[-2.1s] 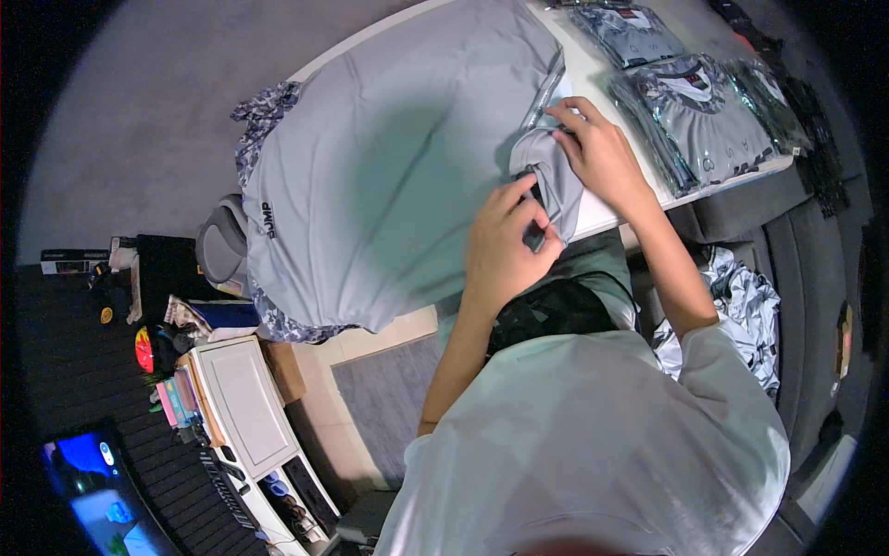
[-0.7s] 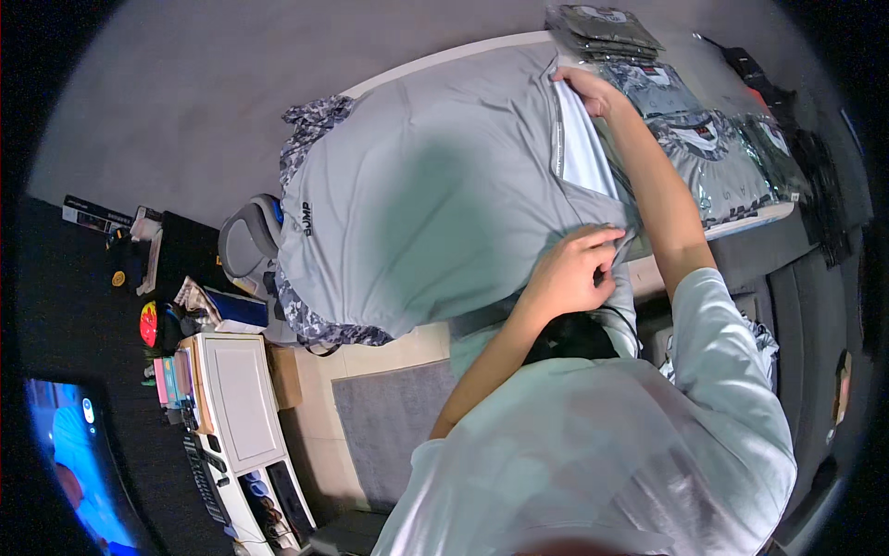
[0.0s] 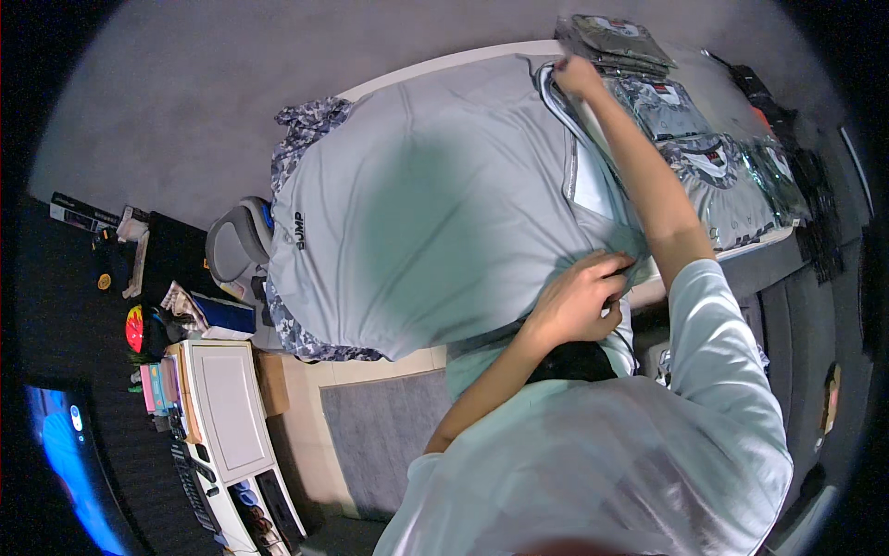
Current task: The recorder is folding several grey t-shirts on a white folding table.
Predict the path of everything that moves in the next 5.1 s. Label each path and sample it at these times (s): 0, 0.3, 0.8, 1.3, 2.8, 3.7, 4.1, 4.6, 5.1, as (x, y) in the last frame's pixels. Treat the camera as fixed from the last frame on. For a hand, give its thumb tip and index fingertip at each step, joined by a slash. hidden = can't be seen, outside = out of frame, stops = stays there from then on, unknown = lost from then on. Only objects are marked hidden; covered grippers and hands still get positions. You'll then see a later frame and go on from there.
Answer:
grey t-shirt with camouflage sleeves: (431, 202) (437, 200) (451, 200) (455, 193) (466, 195) (433, 225) (451, 202) (461, 194) (457, 190)
left hand: (622, 303)/(620, 294) (614, 311)/(615, 303) (345, 134)/(328, 126) (343, 136)/(320, 128) (296, 252)/(278, 236) (332, 400)/(313, 390) (318, 162)/(312, 156) (336, 108)/(318, 102) (317, 106)/(293, 98)
right hand: (561, 69)/(569, 64) (529, 71)/(565, 67) (562, 63)/(566, 53) (566, 65)/(570, 50) (615, 207)/(629, 178) (612, 252)/(620, 202) (497, 83)/(505, 70) (535, 70)/(545, 51) (540, 51)/(544, 42)

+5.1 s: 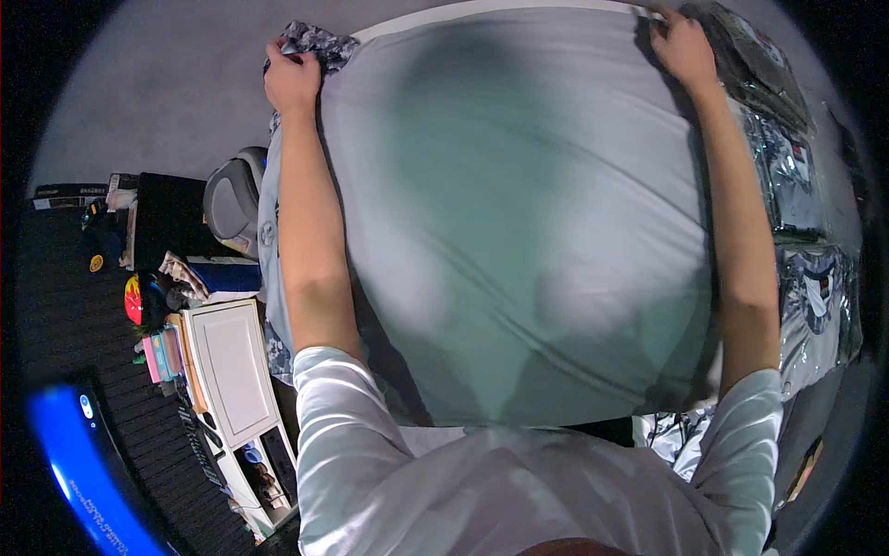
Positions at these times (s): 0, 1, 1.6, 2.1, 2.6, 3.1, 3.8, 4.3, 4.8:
grey t-shirt with camouflage sleeves: (500, 188) (489, 183) (490, 222) (498, 229) (478, 309) (524, 286) (546, 281) (543, 307) (518, 337)
left hand: (313, 56)/(280, 45) (251, 25)/(238, 32) (249, 255)/(233, 237) (369, 398)/(364, 384) (287, 462)/(290, 449) (264, 463)/(265, 473) (216, 444)/(231, 466) (230, 446)/(231, 429) (242, 462)/(245, 438)
right hand: (641, 24)/(646, 13) outside/(656, 7) (647, 38)/(656, 29) (681, 397)/(709, 366) (680, 400)/(712, 345) (563, 400)/(569, 377) (645, 378)/(648, 364) (728, 377)/(727, 361) (741, 375)/(741, 363)

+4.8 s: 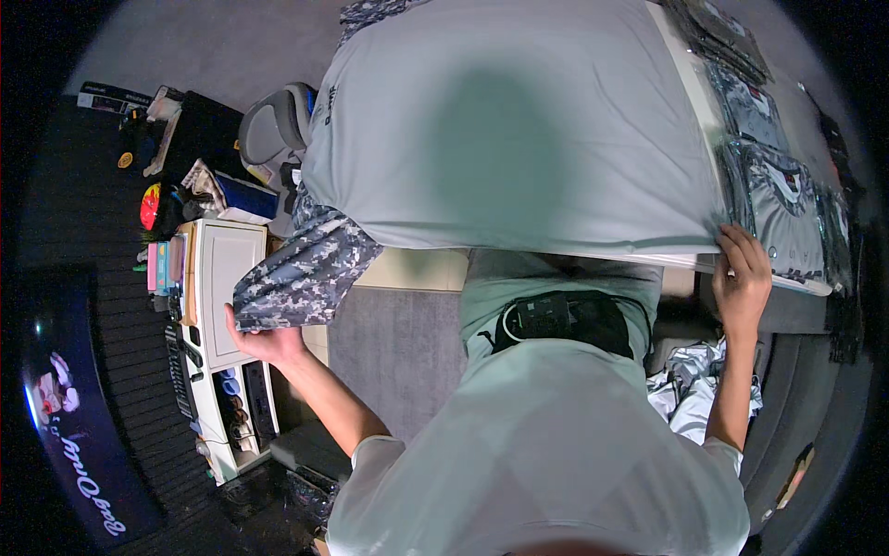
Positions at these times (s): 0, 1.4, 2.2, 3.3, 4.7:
grey t-shirt with camouflage sleeves: (514, 118) (527, 74) (484, 69) (479, 83) (510, 87)
left hand: (225, 309)/(238, 282) (276, 72)/(290, 75) (299, 153)/(295, 140) (289, 128)/(291, 135) (315, 69)/(308, 79)
right hand: (730, 256)/(726, 238) (691, 85)/(689, 70) (701, 155)/(696, 147) (365, 62)/(373, 59) (541, 16)/(538, 9)

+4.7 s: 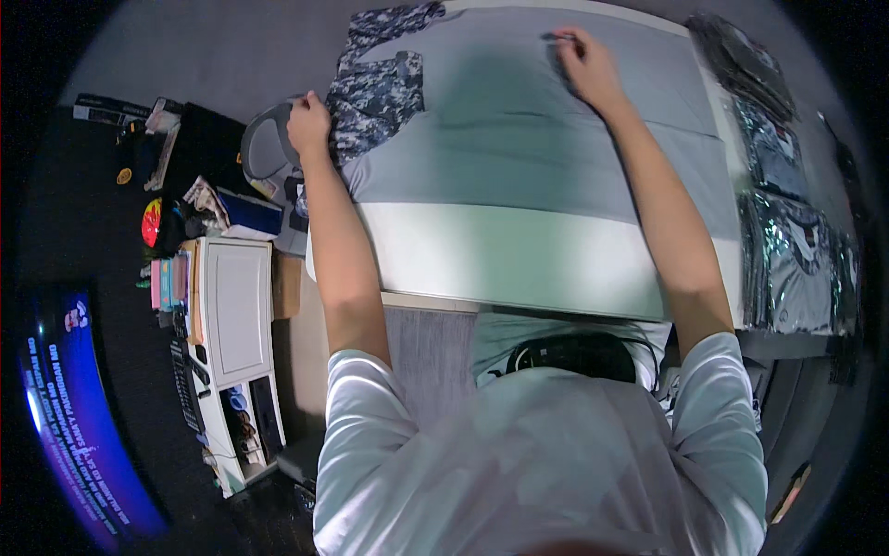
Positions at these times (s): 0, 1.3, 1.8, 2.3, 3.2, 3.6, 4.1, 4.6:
grey t-shirt with camouflage sleeves: (525, 117) (521, 97) (516, 111) (504, 95) (522, 102) (515, 106) (526, 108) (517, 105)
left hand: (313, 91)/(307, 99) (325, 96)/(322, 104) (326, 95)/(327, 97) (304, 98)/(305, 96) (323, 88)/(324, 88) (278, 109)/(293, 101) (326, 160)/(315, 149) (313, 139)/(309, 153)
right hand: (563, 40)/(559, 30) (569, 56)/(571, 37) (404, 60)/(429, 48) (377, 49)/(374, 31) (381, 176)/(347, 166) (383, 156)/(361, 149) (399, 149)/(393, 144) (400, 149)/(395, 127)

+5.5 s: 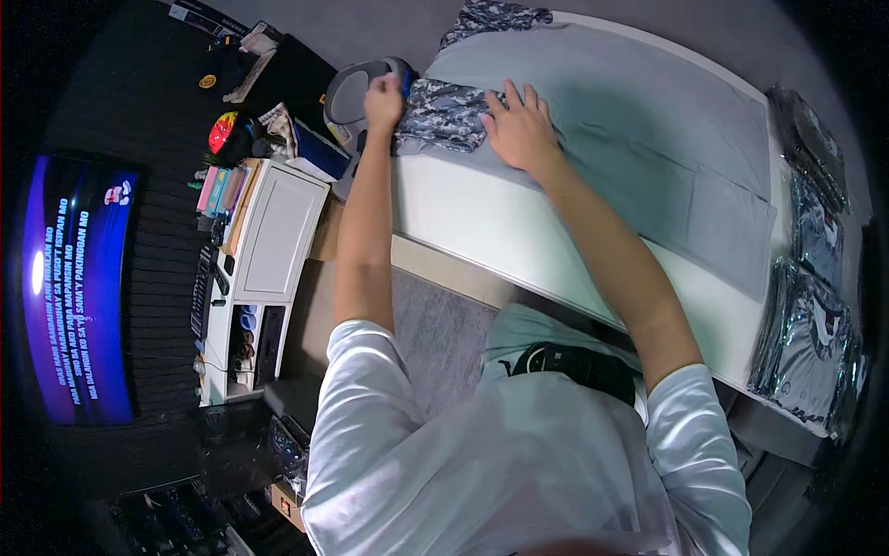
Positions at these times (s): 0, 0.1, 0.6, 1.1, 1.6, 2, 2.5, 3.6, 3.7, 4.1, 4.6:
grey t-shirt with camouflage sleeves: (594, 128) (595, 130) (600, 135) (599, 130) (597, 133) (620, 134) (616, 133) (616, 152) (611, 140) (633, 138) (636, 157)
left hand: (414, 80)/(412, 87) (377, 104)/(384, 115) (388, 140)/(396, 143) (374, 126)/(381, 124) (374, 135)/(389, 141) (373, 106)/(372, 100) (485, 31)/(481, 26) outside outside outside outside
right hand: (496, 122)/(503, 99) (493, 120)/(502, 93) (493, 120)/(502, 91) (494, 122)/(503, 94) (491, 117)/(502, 90) (615, 114)/(624, 86) (711, 109)/(715, 104) (786, 104)/(784, 99) (787, 101)/(785, 94) (804, 127)/(806, 128) (808, 166)/(809, 167)

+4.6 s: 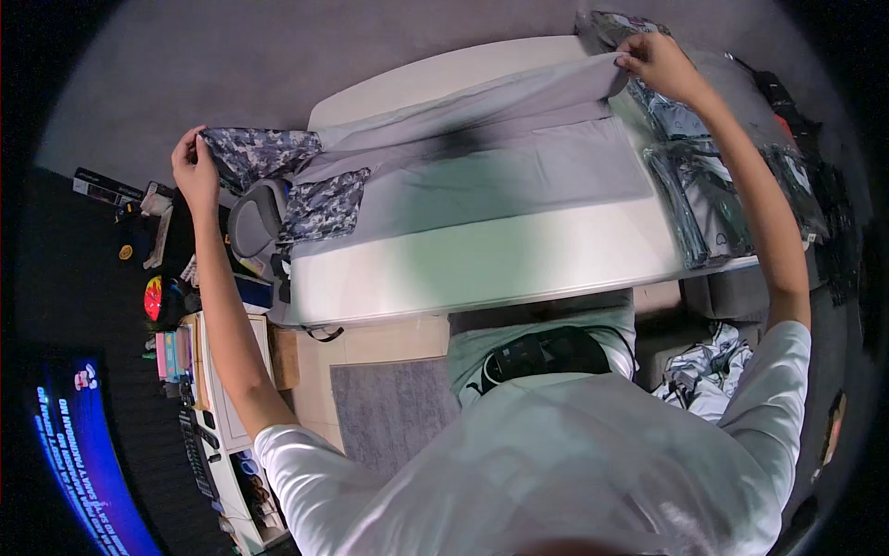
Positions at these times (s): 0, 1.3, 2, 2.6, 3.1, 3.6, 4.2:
grey t-shirt with camouflage sleeves: (465, 160) (429, 174) (439, 176) (425, 177) (426, 178) (439, 171) (438, 177)
left hand: (200, 136)/(203, 127) (289, 221)/(280, 230) (290, 230)/(280, 237) (321, 274)/(285, 292) (320, 248)/(308, 236) (328, 237)/(291, 213) (265, 214)/(266, 217)
right hand: (618, 58)/(621, 59) (535, 109)/(538, 94) (554, 103)/(557, 85) (541, 94)/(536, 74) (340, 252)/(322, 230) (319, 167)/(335, 174) (325, 182)/(349, 196)

